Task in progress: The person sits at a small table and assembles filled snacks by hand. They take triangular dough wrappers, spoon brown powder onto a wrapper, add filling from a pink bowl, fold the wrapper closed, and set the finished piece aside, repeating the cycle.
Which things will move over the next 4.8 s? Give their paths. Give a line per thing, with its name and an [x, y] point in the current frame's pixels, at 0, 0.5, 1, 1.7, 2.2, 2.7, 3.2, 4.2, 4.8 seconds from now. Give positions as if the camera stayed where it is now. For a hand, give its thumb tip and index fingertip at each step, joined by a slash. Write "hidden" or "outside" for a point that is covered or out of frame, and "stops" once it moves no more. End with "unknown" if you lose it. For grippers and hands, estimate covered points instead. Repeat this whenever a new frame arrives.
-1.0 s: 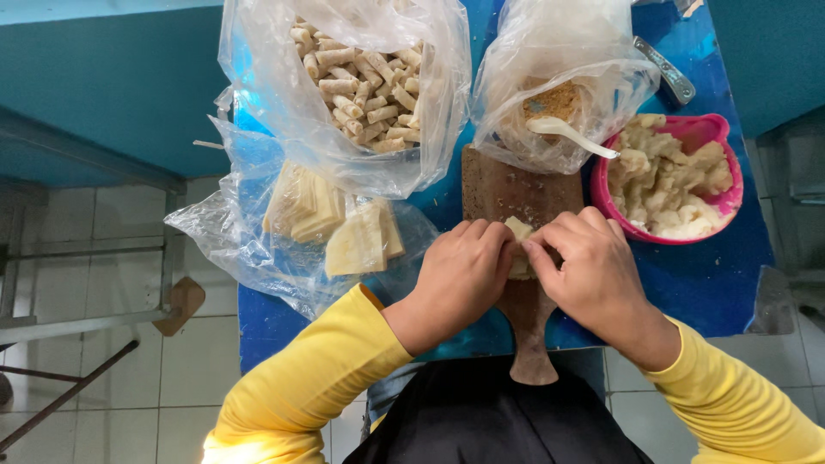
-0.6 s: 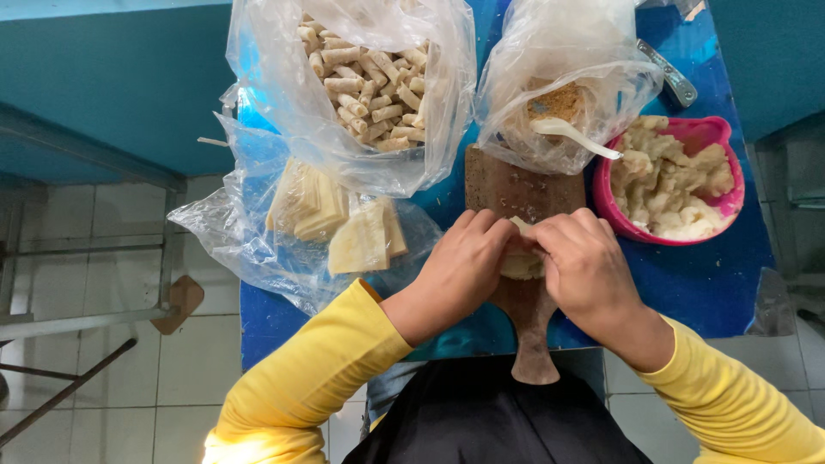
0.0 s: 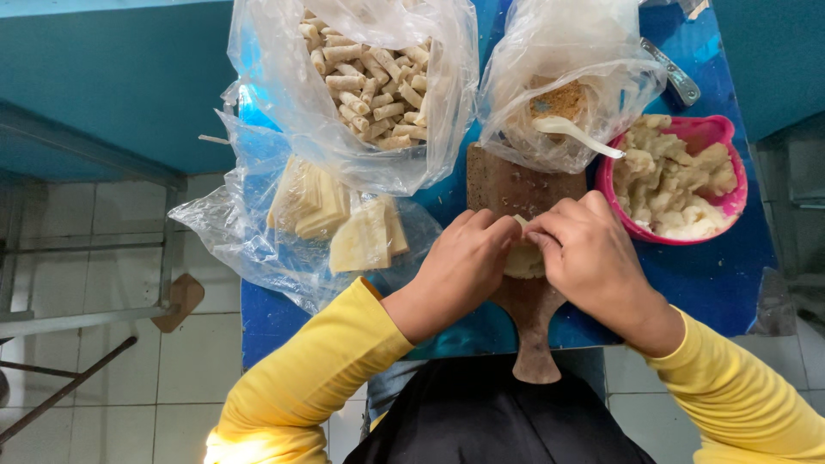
rolled dough wrapper with filling: [521, 226] [519, 224] [518, 220] [511, 226] [520, 203] [536, 250] hidden hidden hidden
left hand: [503, 246]/[513, 238] [500, 252]/[509, 240] [500, 243]/[511, 229] [507, 241]/[503, 221] [504, 239]/[501, 224] [533, 267]/[542, 235] [381, 132]/[374, 82] [508, 272]/[504, 246] [520, 286]/[515, 260]
right hand: [536, 237]/[532, 232] [536, 246]/[530, 235] [532, 237]/[525, 223] [542, 232]/[520, 214] [537, 208]/[525, 179] [563, 249]/[549, 216] [601, 293]/[607, 255] [632, 232]/[648, 222] [632, 235]/[652, 221]

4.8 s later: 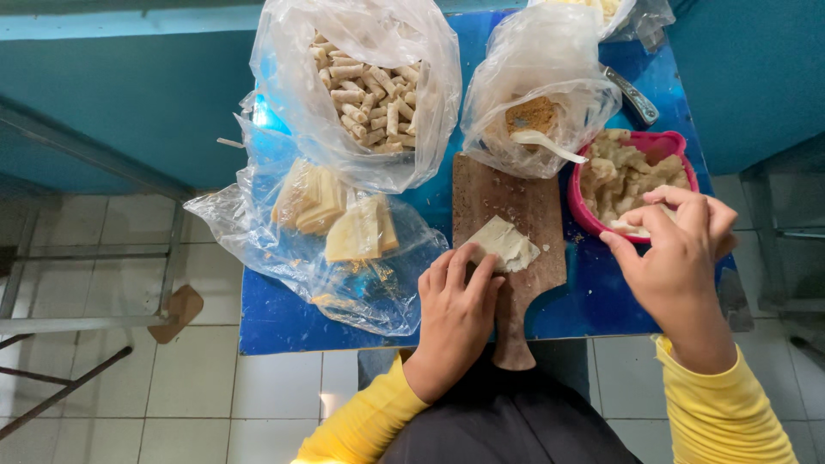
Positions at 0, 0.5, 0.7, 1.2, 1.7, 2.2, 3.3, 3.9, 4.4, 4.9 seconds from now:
left hand: [498, 282]/[493, 256] [506, 287]/[494, 254] [504, 287]/[494, 255] [505, 287]/[493, 254] [504, 285]/[488, 254] [503, 286]/[489, 256] [500, 282]/[488, 255] [401, 332]/[369, 320] [364, 342]/[295, 312] [474, 250]/[466, 244]
right hand: [601, 239]/[617, 225] [529, 247]/[496, 217] [520, 246]/[506, 213] [529, 243]/[497, 212] [530, 258]/[501, 226] [545, 252]/[509, 226] [534, 261]/[513, 230] [630, 318]/[628, 294] [591, 318]/[576, 277] [549, 283]/[506, 258]

